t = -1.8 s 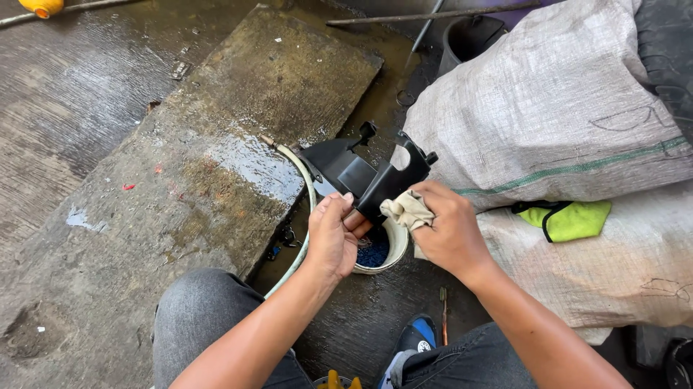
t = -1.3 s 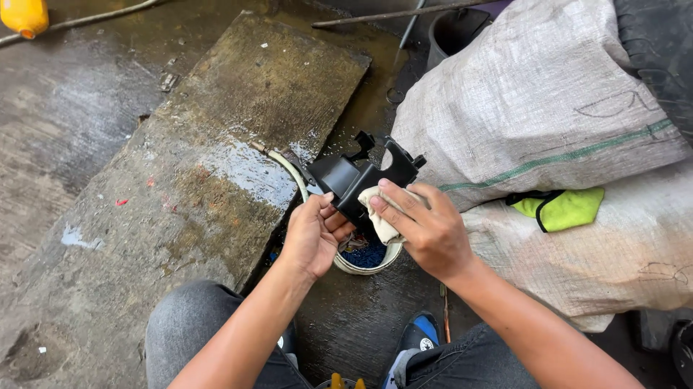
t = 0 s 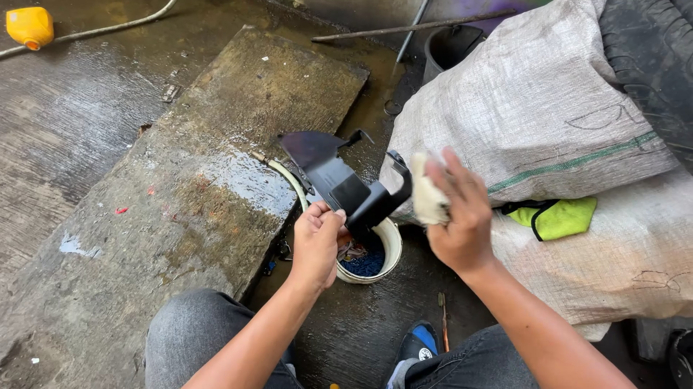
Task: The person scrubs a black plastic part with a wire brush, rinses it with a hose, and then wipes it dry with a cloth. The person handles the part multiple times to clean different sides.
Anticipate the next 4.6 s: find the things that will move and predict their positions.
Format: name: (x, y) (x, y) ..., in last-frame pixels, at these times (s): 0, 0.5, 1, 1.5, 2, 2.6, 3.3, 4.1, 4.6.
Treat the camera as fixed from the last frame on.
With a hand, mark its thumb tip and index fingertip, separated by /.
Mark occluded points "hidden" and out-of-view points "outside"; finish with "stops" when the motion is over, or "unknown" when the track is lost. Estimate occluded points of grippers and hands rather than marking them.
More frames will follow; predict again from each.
black plastic cover part: (341, 184) (357, 175) (363, 178) (353, 163) (352, 162) (346, 176) (337, 167) (352, 168) (313, 155)
beige wiping cloth: (427, 194) (448, 178) (467, 207) (482, 199) (465, 198) (450, 200) (454, 189) (459, 180) (456, 229)
left hand: (343, 214)/(342, 208) (367, 232)/(367, 215) (357, 231)/(361, 219) (354, 225)/(357, 210) (357, 224)/(361, 208) (339, 215)/(340, 206) (351, 226)/(349, 209) (366, 236)/(367, 219) (350, 227)/(342, 210)
right hand: (425, 189)/(426, 162) (445, 174)/(441, 168) (446, 214)/(441, 178) (467, 193)/(461, 183) (456, 197)/(449, 195) (450, 205)/(443, 193) (455, 178)/(461, 163) (445, 175)/(450, 171) (441, 217)/(450, 203)

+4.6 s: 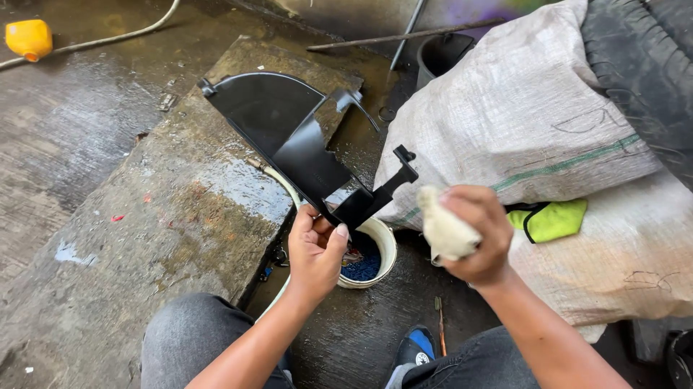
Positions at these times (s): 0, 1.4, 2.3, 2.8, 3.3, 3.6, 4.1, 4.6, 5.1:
black plastic cover part: (305, 159) (302, 163) (309, 177) (353, 193) (366, 198) (344, 191) (380, 183) (408, 183) (390, 229)
beige wiping cloth: (446, 229) (415, 212) (429, 204) (445, 184) (472, 184) (460, 185) (461, 223) (429, 212) (446, 221)
left hand: (343, 229)/(335, 212) (347, 230)/(333, 213) (326, 212)/(317, 203) (335, 220)/(332, 216) (328, 222)/(325, 223) (337, 229)/(335, 218) (368, 250)/(374, 231) (370, 267)/(374, 249) (356, 263)/(374, 234)
right hand: (432, 218)/(440, 204) (405, 207)/(407, 183) (423, 207)/(415, 190) (439, 186)/(447, 170) (445, 179)/(457, 162) (429, 183)/(429, 189) (439, 226)/(445, 201) (426, 210)/(415, 196) (426, 228)/(427, 203)

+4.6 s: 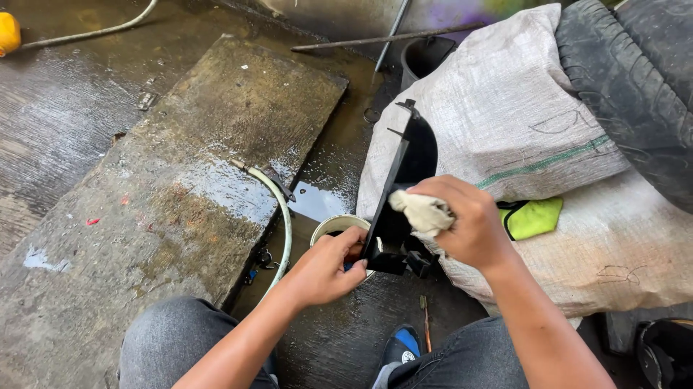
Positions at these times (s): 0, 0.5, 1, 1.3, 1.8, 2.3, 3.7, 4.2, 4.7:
black plastic cover part: (403, 184) (385, 229) (353, 236) (347, 242) (340, 249) (343, 243) (352, 238) (364, 246) (369, 263)
beige wiping cloth: (423, 213) (439, 222) (436, 205) (377, 224) (371, 248) (395, 265) (397, 225) (400, 205) (415, 230)
left hand: (364, 266)/(368, 249) (351, 262)/(369, 233) (337, 217)/(338, 226) (337, 218)/(336, 231) (335, 220)/(337, 235) (334, 220)/(334, 236) (337, 218)/(339, 231) (349, 228)/(349, 238) (349, 244)/(352, 254)
right hand: (421, 210)/(410, 196) (420, 229)/(421, 204) (433, 212)/(419, 186) (380, 221)/(365, 212) (367, 258)/(363, 245) (397, 279)/(385, 268) (395, 229)/(388, 215) (398, 204)/(395, 192) (418, 234)/(411, 226)

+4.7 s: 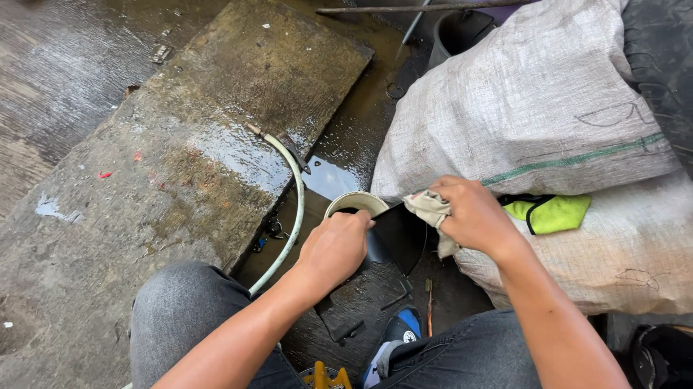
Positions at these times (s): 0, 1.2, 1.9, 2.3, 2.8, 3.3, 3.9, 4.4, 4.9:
black plastic cover part: (381, 243) (366, 227) (356, 208) (376, 222) (369, 197) (368, 196) (364, 184) (360, 179) (367, 190)
beige wiping cloth: (431, 212) (422, 243) (421, 244) (473, 192) (429, 197) (473, 207) (426, 226) (428, 222) (464, 228)
left hand: (361, 222)/(364, 233) (351, 204)/(352, 221) (340, 186)/(342, 201) (359, 198)/(361, 212) (340, 180)/(348, 195) (340, 176)/(351, 193) (333, 169)/(346, 187) (329, 167)/(343, 185) (333, 173)/(345, 187)
right hand: (434, 216)/(427, 208) (428, 246)/(410, 238) (428, 250)/(409, 245) (459, 195)/(456, 173) (436, 200)/(419, 184) (460, 204)/(459, 177) (435, 223)/(413, 215) (434, 212)/(415, 193) (461, 210)/(440, 206)

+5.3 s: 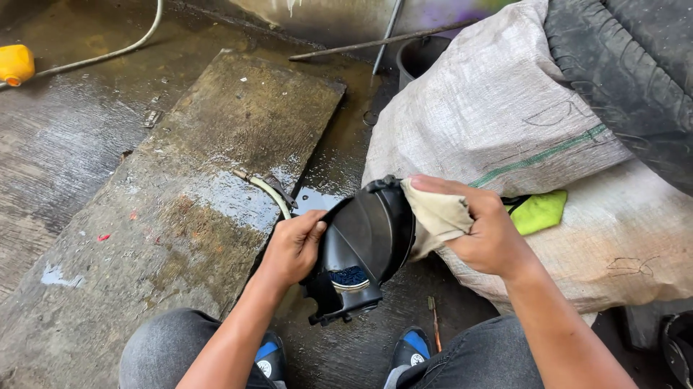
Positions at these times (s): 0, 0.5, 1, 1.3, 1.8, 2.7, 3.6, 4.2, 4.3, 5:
black plastic cover part: (354, 246) (354, 248) (361, 246) (355, 242) (331, 212) (300, 187) (306, 199) (316, 216) stops
beige wiping cloth: (435, 216) (439, 226) (439, 214) (465, 215) (408, 276) (412, 219) (353, 238) (348, 267) (345, 270) (349, 288)
left hand: (322, 217)/(339, 218) (326, 224)/(334, 219) (332, 238)/(344, 229) (339, 236)/(343, 226) (318, 209)/(319, 184) (296, 208)/(275, 178) (305, 213)/(287, 182) (309, 223)/(299, 195) (309, 222)/(299, 196) (317, 224)/(304, 198)
right hand: (426, 225)/(412, 187) (430, 224)/(423, 206) (421, 205)/(413, 197) (452, 188)/(438, 189) (391, 284)/(384, 251) (419, 206)/(411, 183) (353, 224)/(338, 216) (346, 253)/(341, 249) (343, 259)/(339, 253) (366, 280)/(338, 278)

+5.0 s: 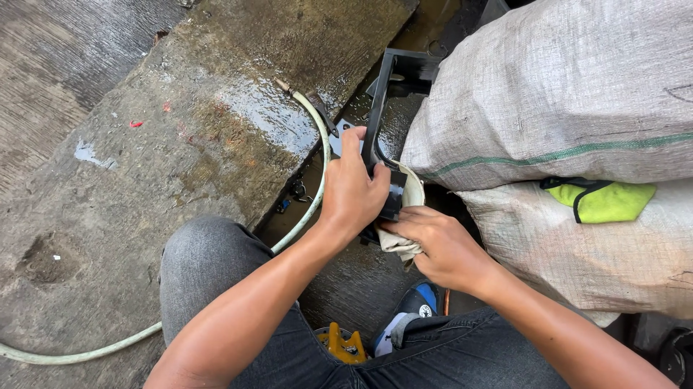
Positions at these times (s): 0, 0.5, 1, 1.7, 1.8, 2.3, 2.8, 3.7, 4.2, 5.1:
black plastic cover part: (381, 151) (385, 141) (391, 134) (358, 108) (367, 111) (393, 142) (393, 139) (403, 139) (406, 154) (404, 150)
beige wiping cloth: (398, 243) (399, 240) (442, 235) (383, 229) (376, 236) (442, 196) (403, 207) (404, 209) (443, 224) (512, 172)
left hand: (382, 166)/(373, 132) (385, 161)/(368, 145) (394, 154)/(372, 143) (356, 128)/(363, 150) (371, 135)/(372, 156) (389, 145)/(385, 162) (395, 151)/(390, 169) (402, 152)/(394, 171) (400, 158)/(394, 177) (380, 146)/(388, 132)
right hand: (419, 239)/(388, 229) (414, 243)/(383, 223) (442, 245)/(419, 227) (392, 219)/(383, 200) (381, 227)/(370, 206) (451, 199)/(432, 171) (418, 198)/(391, 184) (413, 195)/(398, 186) (442, 228)/(416, 211) (505, 178)/(504, 192)

